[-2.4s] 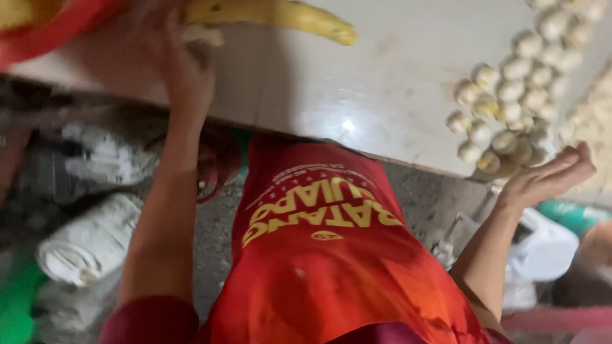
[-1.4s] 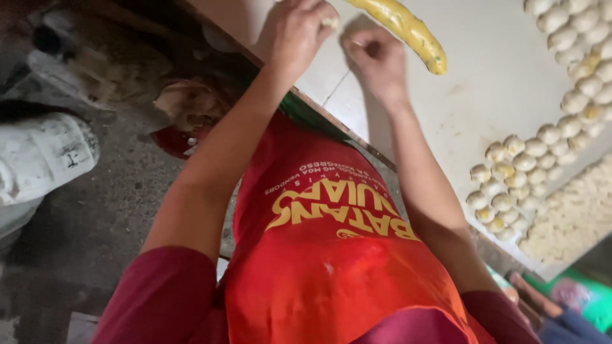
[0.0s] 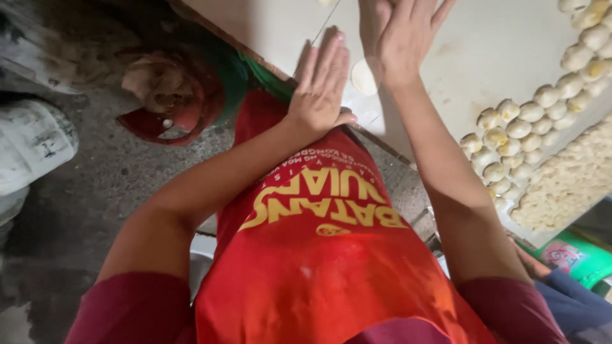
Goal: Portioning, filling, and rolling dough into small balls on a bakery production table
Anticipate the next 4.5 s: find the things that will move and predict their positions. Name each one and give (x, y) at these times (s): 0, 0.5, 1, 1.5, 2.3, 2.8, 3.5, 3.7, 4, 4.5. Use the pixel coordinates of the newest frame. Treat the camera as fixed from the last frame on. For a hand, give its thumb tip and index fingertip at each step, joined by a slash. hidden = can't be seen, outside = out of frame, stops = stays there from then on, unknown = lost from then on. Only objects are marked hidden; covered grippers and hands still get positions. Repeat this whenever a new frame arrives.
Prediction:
small white dough piece: (364, 77) (364, 77) (364, 77) (364, 77) (364, 77) (373, 61) (382, 88) (377, 82) (376, 62) (380, 72)
small yellow filling ball: hidden hidden hidden (479, 50) (402, 93) (374, 72) (392, 92) (380, 80) hidden hidden
left hand: (360, 117)/(352, 47) (346, 102)/(348, 37) (333, 51)/outside outside outside (369, 81)/(369, 69) (384, 91)/(389, 82) (380, 81)/(380, 67) (380, 67)/(377, 66) (380, 71)/(381, 62)
right hand: (374, 10)/outside (415, 31)/(443, 6) (423, 10)/outside (495, 56)/(528, 6) (392, 100)/(403, 87) (385, 71)/(389, 70) (361, 104)/(413, 67) (370, 93)/(392, 65) (382, 73)/(385, 71) (385, 78)/(391, 70)

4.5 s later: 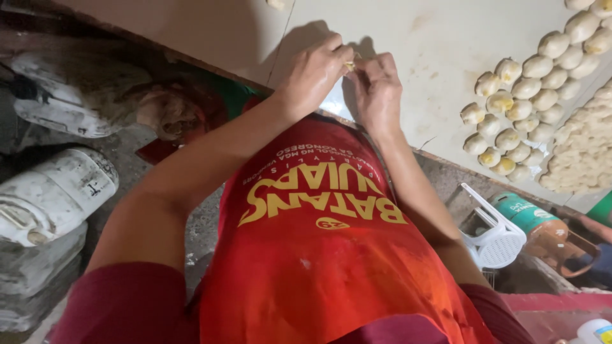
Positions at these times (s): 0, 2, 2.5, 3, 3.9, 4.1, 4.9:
small white dough piece: (351, 65) (414, 37) stops
small yellow filling ball: hidden hidden hidden hidden (384, 25) (384, 34) (323, 63)
left hand: (349, 65)/(348, 56) (321, 89)/(300, 40) (324, 127)/(319, 55) (319, 86)/(296, 27) outside outside (321, 86)/(317, 51)

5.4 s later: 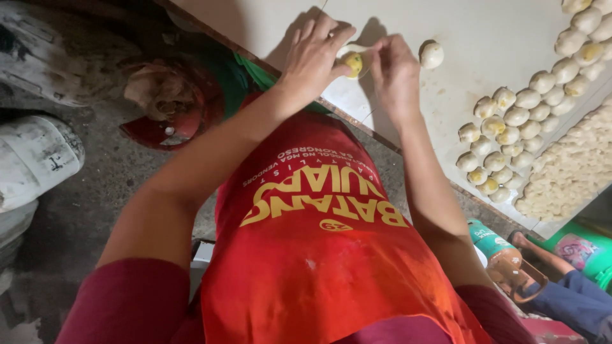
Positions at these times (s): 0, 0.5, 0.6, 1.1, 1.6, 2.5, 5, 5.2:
small white dough piece: (356, 57) (363, 73) (370, 71) (358, 63) (361, 69) (380, 39) (425, 81) (425, 81)
small yellow filling ball: (353, 65) (363, 72) (373, 68) (367, 68) (362, 67) hidden hidden hidden
left hand: (351, 71)/(353, 34) (362, 76)/(366, 65) (368, 73)/(371, 62) (362, 59)/(356, 58) (358, 69)/(359, 56) (384, 41)/(395, 6) (356, 101)/(334, 39) (343, 115)/(350, 50)
right hand: (373, 54)/(370, 58) (351, 89)/(400, 47) (353, 83)/(391, 42) (360, 73)/(366, 57) (373, 65)/(376, 62) (380, 53)/(407, 9) outside (379, 5)/outside

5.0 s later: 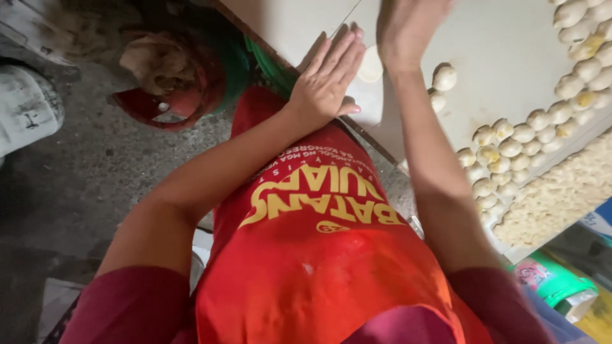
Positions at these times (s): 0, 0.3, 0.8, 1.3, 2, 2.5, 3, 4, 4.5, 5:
small yellow filling ball: hidden hidden hidden (443, 14) (431, 59) (377, 62) (368, 61) (356, 13) (320, 20) (332, 36)
left hand: (375, 112)/(364, 46) (357, 122)/(376, 60) (365, 86)/(363, 24) outside (393, 6)/(400, 9) (371, 70)/(379, 49) (365, 75)/(384, 46) (355, 15)/(357, 6) (320, 19)/(318, 7) (336, 37)/(330, 22)
right hand: outside (414, 22)/outside (414, 1)/outside (435, 18)/outside (418, 66)/(450, 30) (400, 59)/(404, 50) (374, 85)/(381, 93) (390, 58)/(400, 46) (426, 56)/(411, 50) unknown

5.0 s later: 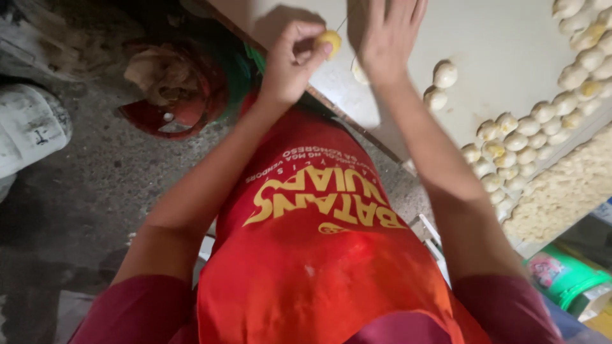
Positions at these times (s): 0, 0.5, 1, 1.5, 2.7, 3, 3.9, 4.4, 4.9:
small white dough piece: (435, 99) (435, 99) (435, 99) (435, 99) (435, 99) (435, 99) (444, 73) outside hidden
small white dough piece: (372, 67) (375, 66) (383, 76) (392, 90) (385, 67) (419, 42) (424, 44) outside hidden
small yellow filling ball: (328, 43) (372, 67) (371, 80) (390, 88) hidden hidden hidden hidden hidden
left hand: (331, 44)/(325, 29) (370, 73)/(369, 69) (376, 88)/(378, 66) (386, 96)/(385, 78) (382, 72)/(389, 56) (399, 32)/(418, 3) (416, 46)/(442, 24) outside unknown

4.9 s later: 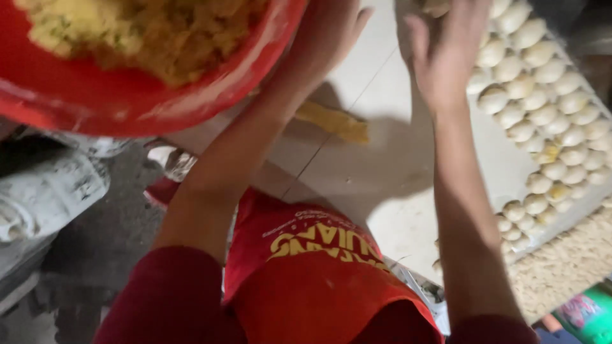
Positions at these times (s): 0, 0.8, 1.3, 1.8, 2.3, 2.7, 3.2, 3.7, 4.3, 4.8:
long yellow filling log: (330, 119) (330, 119) (322, 162) (318, 203) (318, 203) (318, 203) (323, 183) (307, 164) (336, 164) (336, 164)
small white dough piece: hidden (299, 171) (325, 173) (320, 181) (326, 178) stops
small yellow filling ball: hidden hidden hidden hidden hidden hidden hidden (367, 189) (385, 215) (363, 216)
right hand: (412, 22)/(431, 17) (340, 198)/(341, 195) (345, 171)/(334, 169) (315, 144)/(312, 138) unknown

